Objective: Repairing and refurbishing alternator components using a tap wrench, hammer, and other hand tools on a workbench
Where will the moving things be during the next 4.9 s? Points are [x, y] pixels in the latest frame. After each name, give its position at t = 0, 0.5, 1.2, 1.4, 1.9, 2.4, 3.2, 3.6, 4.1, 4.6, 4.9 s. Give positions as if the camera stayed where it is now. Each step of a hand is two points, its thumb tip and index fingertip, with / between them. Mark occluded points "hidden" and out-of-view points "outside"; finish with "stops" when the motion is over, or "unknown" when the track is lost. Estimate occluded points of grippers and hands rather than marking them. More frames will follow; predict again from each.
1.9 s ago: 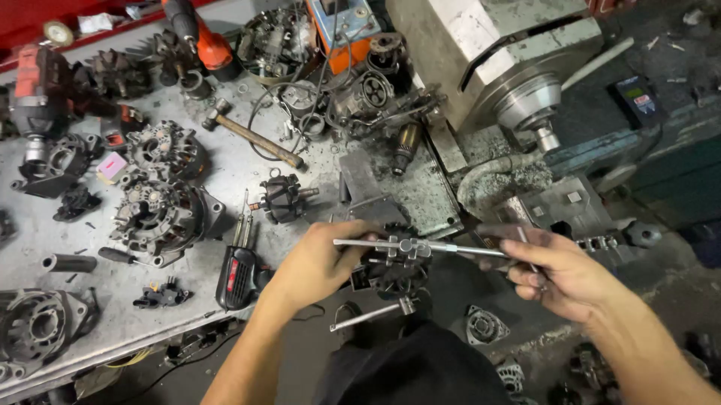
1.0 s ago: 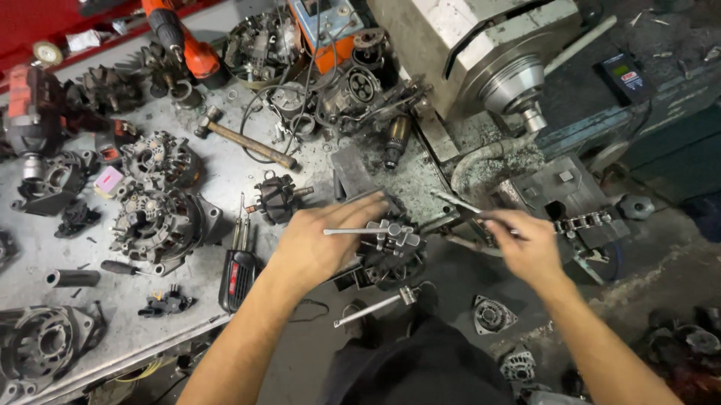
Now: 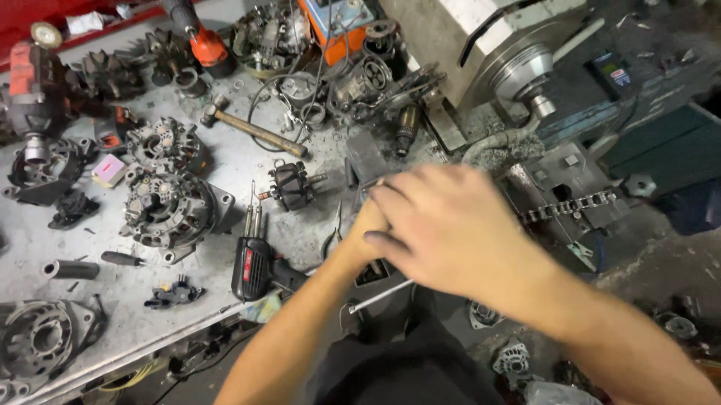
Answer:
steel bearing puller with sliding handle: [417, 207] [406, 214] [437, 208] [436, 203] [439, 211] [429, 208] [426, 211] [430, 207] [432, 212] [427, 213] [424, 213]
left hand: [454, 223]/[450, 197] [433, 221]/[442, 192] [437, 225]/[433, 199] [435, 224]/[429, 204] [431, 233]/[420, 222] [432, 237]/[418, 224] [432, 226]/[427, 210] [437, 225]/[425, 209] [437, 225]/[425, 217] [428, 229]/[420, 224] [436, 228]/[419, 223]
right hand: [369, 248]/[369, 203] [374, 246]/[413, 246] [485, 231]/[483, 242] [512, 193]/[532, 189] [430, 120]/[442, 142] [439, 145]/[479, 154] [433, 258]/[442, 232] [430, 133]/[442, 119] [435, 290]/[427, 277] [364, 215]/[381, 210] [445, 229]/[501, 207]

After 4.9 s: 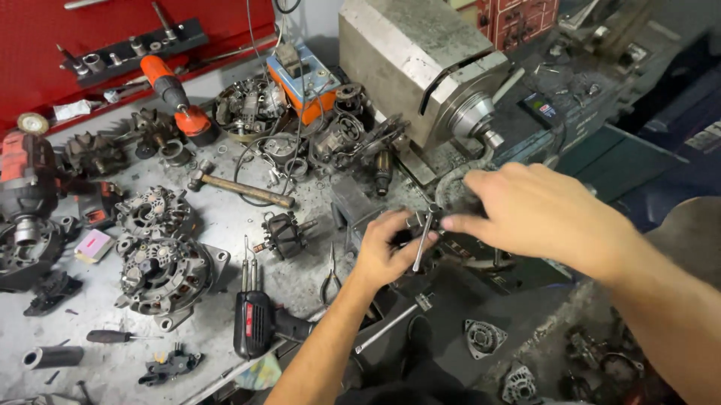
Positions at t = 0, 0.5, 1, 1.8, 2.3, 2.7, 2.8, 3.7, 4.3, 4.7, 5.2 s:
steel bearing puller with sliding handle: [424, 223] [413, 225] [425, 226] [439, 209] [429, 204] [429, 198] [442, 206] [435, 227] [433, 226] [438, 226] [431, 236]
T-handle socket wrench: hidden hidden hidden [423, 195] [423, 195] [409, 219] [410, 215] [466, 204] [494, 249] [495, 242] [490, 240]
left hand: [436, 235]/[419, 236] [427, 236]/[432, 221] [440, 243]/[440, 221] [455, 221]/[438, 201] [448, 208]/[432, 197] [447, 206]/[432, 199] [453, 212]/[440, 204] [396, 221]/[406, 212] [417, 215]/[425, 206] [423, 214]/[432, 210] [403, 224]/[418, 219]
right hand: [445, 226]/[484, 203] [411, 201]/[414, 204] [477, 233]/[453, 223] [439, 159]/[446, 142] [496, 182]/[499, 189] [418, 223]/[414, 211] [415, 216]/[416, 211] [475, 226]/[470, 227] [511, 255]/[503, 256] [516, 237]/[529, 252] [529, 250]/[499, 230]

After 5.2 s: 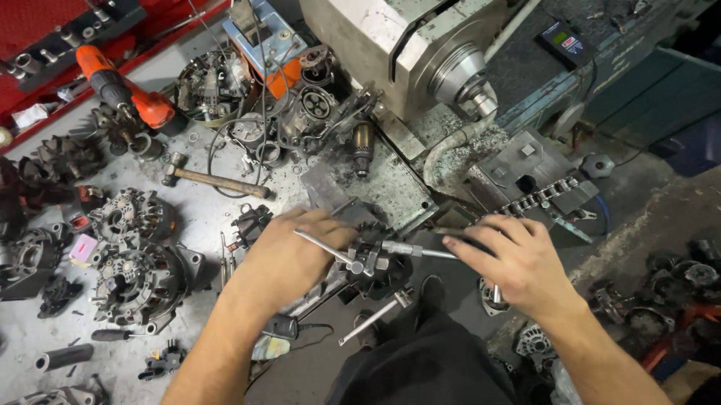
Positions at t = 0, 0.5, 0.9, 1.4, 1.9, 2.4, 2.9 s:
steel bearing puller with sliding handle: [365, 262] [367, 255] [368, 255] [368, 258] [365, 256] [369, 243] [364, 251]
T-handle socket wrench: [444, 255] [451, 251] [446, 256] [457, 285] [448, 288] [438, 280] [429, 211]
left hand: [331, 250]/[350, 241] [329, 243]/[350, 234] [347, 237]/[357, 234] [327, 241]/[339, 240] [344, 249]/[336, 265] [343, 263]/[328, 257] [342, 285]/[330, 268]
right hand: [480, 281]/[454, 245] [496, 241]/[472, 198] [475, 266]/[453, 255] [472, 297]/[455, 281] [464, 289]/[457, 285] [465, 294]/[446, 281] [435, 226]/[432, 211]

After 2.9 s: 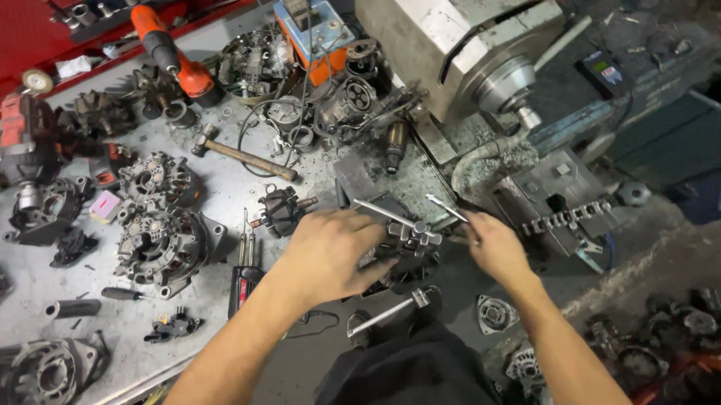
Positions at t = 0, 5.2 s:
steel bearing puller with sliding handle: [413, 234] [272, 158]
left hand: [388, 265]/[377, 246] outside
right hand: [463, 228]/[462, 213] outside

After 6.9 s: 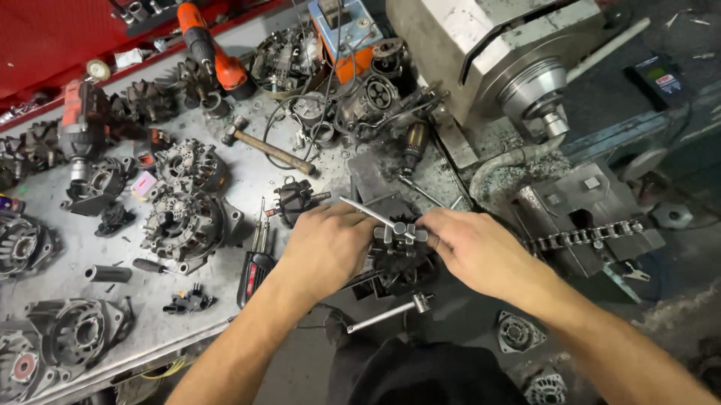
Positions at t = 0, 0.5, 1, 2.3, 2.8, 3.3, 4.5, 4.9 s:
steel bearing puller with sliding handle: [401, 233] [395, 233] [394, 240] [389, 241] [398, 245] stops
T-handle socket wrench: [430, 199] [430, 199] [422, 201] [466, 251] [476, 251] [488, 257] [489, 246] [483, 232]
left hand: [369, 235]/[375, 231] [362, 243]/[371, 230] [360, 243]/[366, 242] [356, 247]/[390, 218] [434, 267]/[430, 235] [432, 257]/[435, 236] [431, 256]/[434, 234] [429, 252]/[432, 230]
right hand: [422, 237]/[424, 234] [424, 225]/[422, 206] [431, 208]/[434, 202] [483, 255]/[478, 247] [523, 199]/[534, 203] [510, 269]/[491, 229] [547, 253]/[528, 229] [533, 245]/[520, 236]

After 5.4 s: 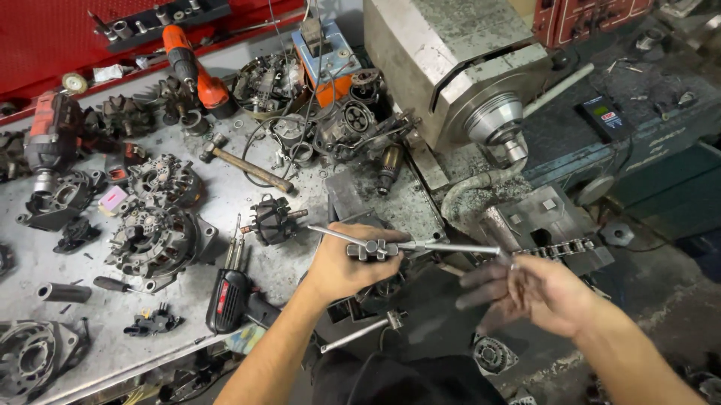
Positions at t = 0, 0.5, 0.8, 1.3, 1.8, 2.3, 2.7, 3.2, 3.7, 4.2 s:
steel bearing puller with sliding handle: [372, 250] [373, 249] [376, 249] [376, 246] [377, 241] [281, 305] [289, 330] [248, 355] [80, 322] [137, 256]
T-handle socket wrench: [460, 247] [459, 246] [452, 248] [456, 240] [465, 235] [448, 219] [419, 211] hidden hidden hidden
left hand: [401, 258]/[406, 238] [389, 269]/[398, 233] [373, 256]/[378, 225] [384, 254]/[391, 228] [387, 255]/[390, 245] [262, 286]/[259, 262] [285, 317]/[262, 311] [270, 342]/[263, 338] [79, 308]/[69, 305] [133, 248]/[128, 238]
right hand: [503, 255]/[476, 276] [485, 259]/[476, 251] [497, 243]/[479, 232] [507, 235]/[495, 221] [507, 229]/[505, 216] [459, 214]/[456, 207] [437, 244]/[423, 230] [403, 306]/[385, 287] [249, 379]/[254, 344] [294, 397]/[302, 372]

